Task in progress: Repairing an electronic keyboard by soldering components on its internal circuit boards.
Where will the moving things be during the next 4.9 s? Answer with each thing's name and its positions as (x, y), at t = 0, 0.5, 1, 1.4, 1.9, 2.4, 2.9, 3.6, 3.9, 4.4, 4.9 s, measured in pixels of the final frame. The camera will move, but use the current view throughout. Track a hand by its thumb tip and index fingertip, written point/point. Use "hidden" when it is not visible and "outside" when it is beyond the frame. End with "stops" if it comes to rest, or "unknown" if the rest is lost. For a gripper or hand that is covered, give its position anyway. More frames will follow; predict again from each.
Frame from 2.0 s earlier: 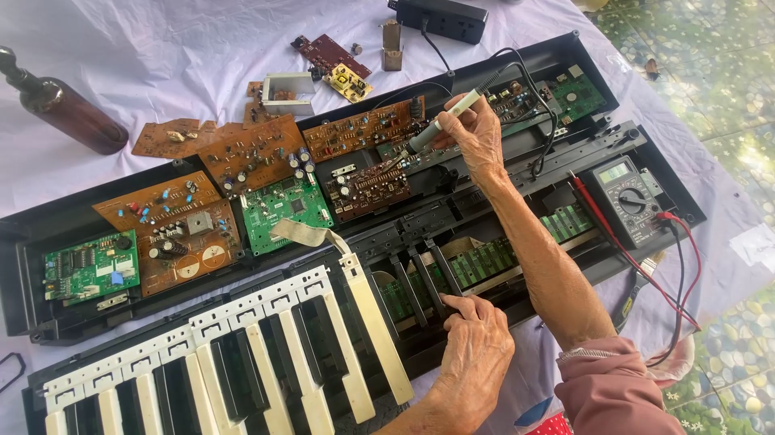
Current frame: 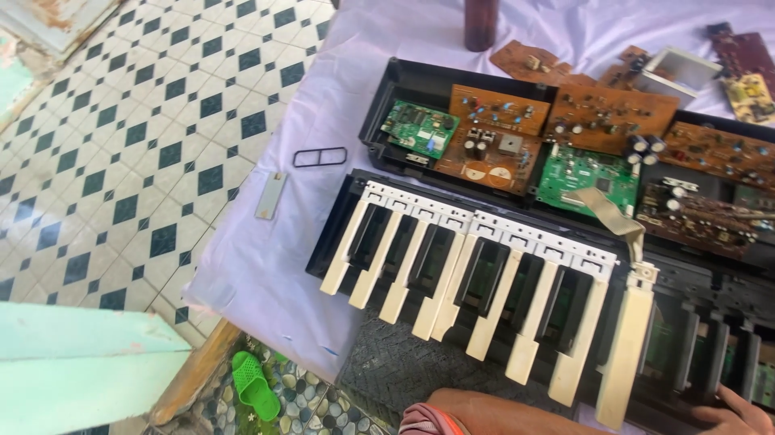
right hand: (713, 395)/(679, 404) (649, 361)/(639, 331) outside/(761, 363) outside outside outside outside outside outside outside outside

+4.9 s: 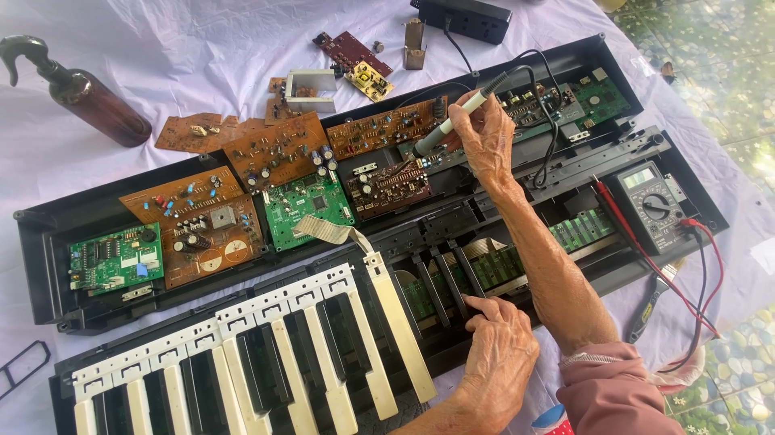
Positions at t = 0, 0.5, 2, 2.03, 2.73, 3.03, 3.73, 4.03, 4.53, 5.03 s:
grey and white soldering iron: (446, 126) (457, 123) (471, 119) (470, 119) (467, 114) (450, 121) (433, 125) stops
right hand: (453, 106)/(457, 109) (464, 100)/(469, 105) (484, 95)/(486, 101) (484, 95)/(486, 101) (479, 94)/(482, 98) (460, 102)/(464, 104) (445, 109)/(447, 110) stops

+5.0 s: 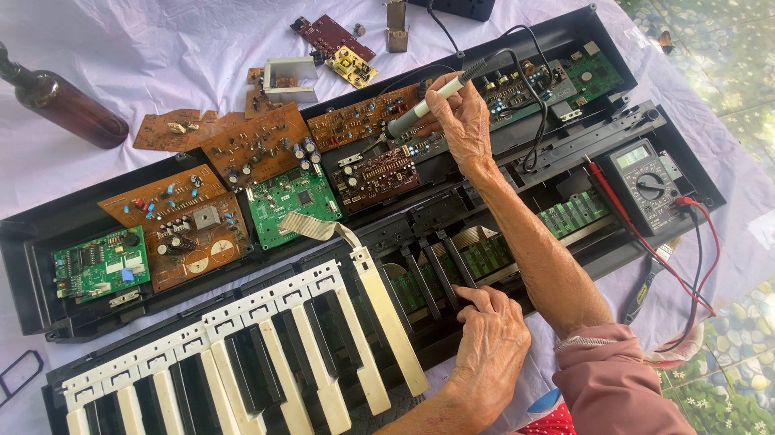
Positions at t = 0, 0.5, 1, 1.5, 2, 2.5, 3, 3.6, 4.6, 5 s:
right hand: (429, 93)/(433, 93) (416, 106)/(428, 91) (417, 104)/(430, 95) (416, 105)/(427, 94) (412, 110)/(428, 95) (417, 103)/(428, 93) (417, 105)/(429, 95) (405, 113)/(417, 106) (429, 96)/(438, 88) (431, 97)/(442, 90)

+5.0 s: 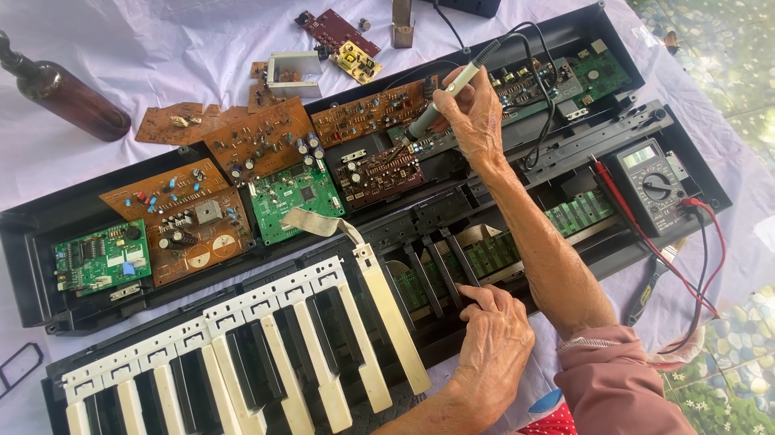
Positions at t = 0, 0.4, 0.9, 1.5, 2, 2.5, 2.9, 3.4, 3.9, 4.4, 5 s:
grey and white soldering iron: (437, 106) (437, 105) (441, 103) (437, 103) (429, 100) (396, 128) (373, 141) (350, 161) (341, 176) (345, 170) (355, 163)
left hand: (497, 342)/(491, 298) (496, 342)/(493, 296) (494, 343)/(493, 297) (496, 338)/(492, 298) (496, 334)/(493, 302) (498, 332)/(494, 299) (502, 343)/(495, 302) (505, 339)/(498, 298) (505, 318)/(502, 294) (509, 317)/(501, 296) (506, 323)/(502, 296)
right hand: (438, 93)/(449, 86) (441, 91)/(451, 84) (442, 89)/(453, 83) (440, 90)/(453, 83) (440, 85)/(444, 86) (406, 115)/(417, 105) (389, 131)/(387, 128) (371, 152)/(363, 152) (363, 171)/(358, 162) (363, 165)/(364, 159) (371, 158)/(369, 155)

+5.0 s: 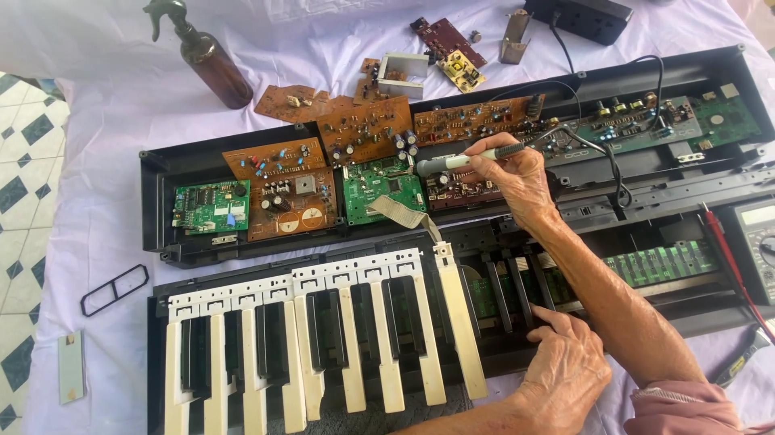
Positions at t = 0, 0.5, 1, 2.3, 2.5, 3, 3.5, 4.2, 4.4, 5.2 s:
grey and white soldering iron: (452, 162) (448, 166) (454, 162) (511, 154) (509, 155) (543, 134) (541, 134) (535, 131) (532, 132) (604, 112)
left hand: (570, 351)/(569, 322) (572, 350)/(569, 324) (571, 346)/(569, 327) (561, 369)/(563, 330) (561, 361)/(561, 329) (556, 370)/(559, 328) (554, 364)/(558, 328) (553, 363)/(558, 326) (551, 360)/(558, 324) (548, 357)/(557, 321)
right hand: (469, 159)/(466, 156) (468, 161)/(467, 158) (476, 152)/(471, 155) (541, 118)/(532, 139) (538, 117)/(529, 139) (588, 96)/(570, 119) (579, 97)/(565, 119) (578, 97)/(563, 119) (572, 97)/(558, 119) (663, 80)/(634, 102)

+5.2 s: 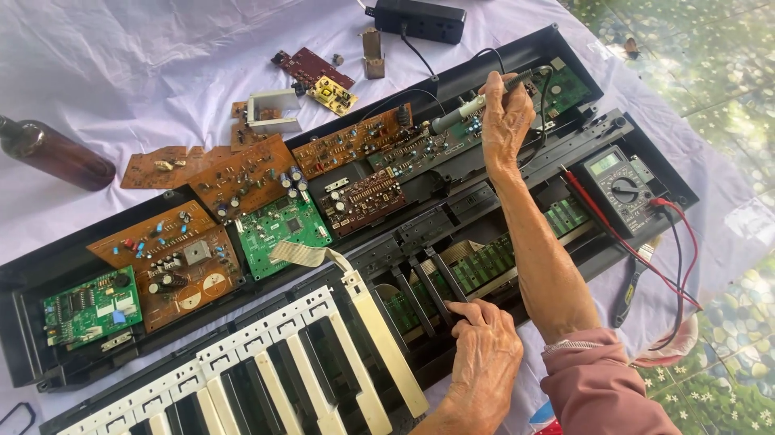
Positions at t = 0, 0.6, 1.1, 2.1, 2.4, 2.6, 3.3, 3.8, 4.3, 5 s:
grey and white soldering iron: (463, 111) (456, 104) (449, 106) (397, 123) (395, 128) (397, 128) (378, 133) (375, 135) (309, 176) (307, 173)
left hand: (484, 345)/(482, 309) (485, 351)/(483, 310) (488, 359)/(484, 309) (490, 357)/(483, 312) (489, 355)/(482, 311) (488, 351)/(482, 314) (494, 353)/(484, 313) stops
right hand: (498, 75)/(484, 97) (492, 77)/(477, 91) (489, 78)/(473, 93) (427, 102)/(415, 114) (423, 104)/(415, 115) (420, 106)/(411, 118) (407, 114)/(401, 125) (393, 117)/(401, 126) (328, 159)/(322, 163) (326, 165)/(318, 164)

